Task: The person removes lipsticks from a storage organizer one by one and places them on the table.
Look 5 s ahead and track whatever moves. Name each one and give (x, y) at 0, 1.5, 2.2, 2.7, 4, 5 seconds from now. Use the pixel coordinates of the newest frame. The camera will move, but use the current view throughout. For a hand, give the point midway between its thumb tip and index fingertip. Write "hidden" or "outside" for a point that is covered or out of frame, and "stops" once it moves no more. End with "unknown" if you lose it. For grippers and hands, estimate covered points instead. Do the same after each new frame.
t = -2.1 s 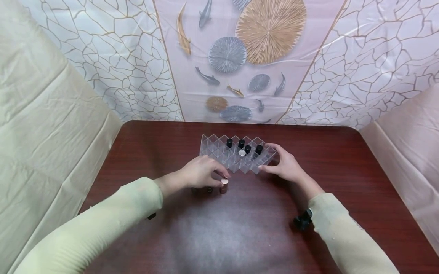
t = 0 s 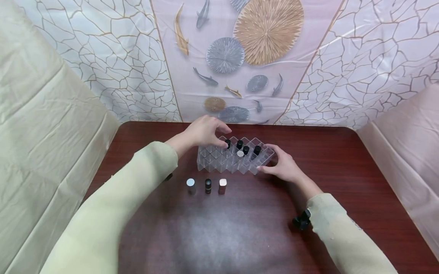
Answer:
black lipstick with a thin band: (228, 144) (227, 144) (228, 143) (229, 140) (238, 153) (242, 170)
left hand: (233, 139) (233, 143) (233, 143) (234, 136) (244, 147) (250, 164)

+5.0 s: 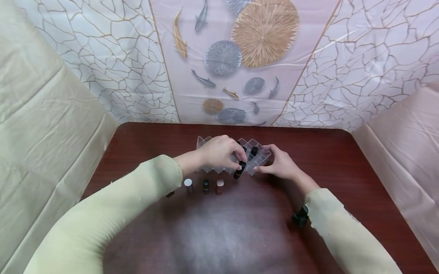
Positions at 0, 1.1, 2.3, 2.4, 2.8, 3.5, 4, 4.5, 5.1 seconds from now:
black lipstick with a thin band: (239, 170) (242, 176) (243, 185) (243, 186) (242, 187) (239, 188) stops
left hand: (247, 165) (251, 171) (252, 181) (251, 182) (250, 183) (246, 184) (243, 185) (242, 177) (220, 154)

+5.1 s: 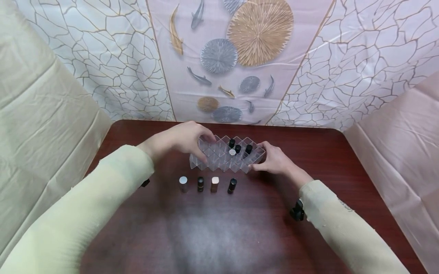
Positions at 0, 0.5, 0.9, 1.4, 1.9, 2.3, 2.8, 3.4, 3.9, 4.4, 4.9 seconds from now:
left hand: (215, 151) (203, 145) (197, 143) (196, 146) stops

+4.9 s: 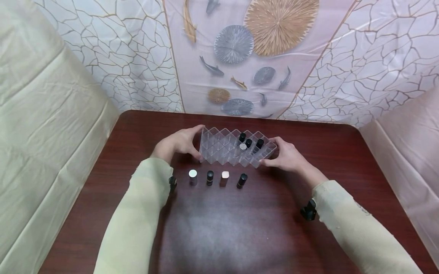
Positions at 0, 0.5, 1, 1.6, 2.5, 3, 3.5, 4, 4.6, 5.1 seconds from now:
right hand: (268, 151) (268, 151) (269, 151) (269, 151) (269, 150) (269, 149) (271, 149) (263, 133) (249, 130) (247, 133)

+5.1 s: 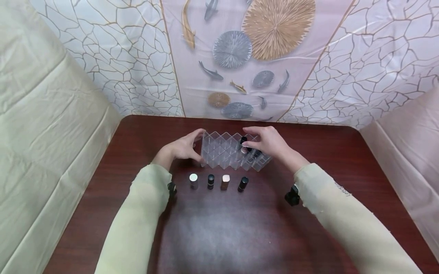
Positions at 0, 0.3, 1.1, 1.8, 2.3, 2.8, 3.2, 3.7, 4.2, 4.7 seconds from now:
plain black lipstick: (244, 141) (244, 141) (243, 141) (244, 141) (245, 137) (252, 135) (257, 151) (259, 171) (258, 181) (258, 184)
right hand: (247, 137) (247, 138) (245, 139) (246, 138) (248, 129) (257, 126) (263, 143) (266, 164) (264, 174) (263, 177)

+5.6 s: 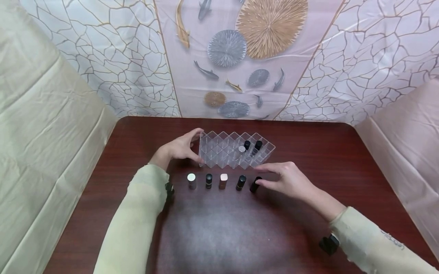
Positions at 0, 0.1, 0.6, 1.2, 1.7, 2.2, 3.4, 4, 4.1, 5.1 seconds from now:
right hand: (260, 175) (259, 172) (259, 164) (257, 157) (253, 146) (247, 147) (243, 148) (243, 149) (243, 148) (251, 138)

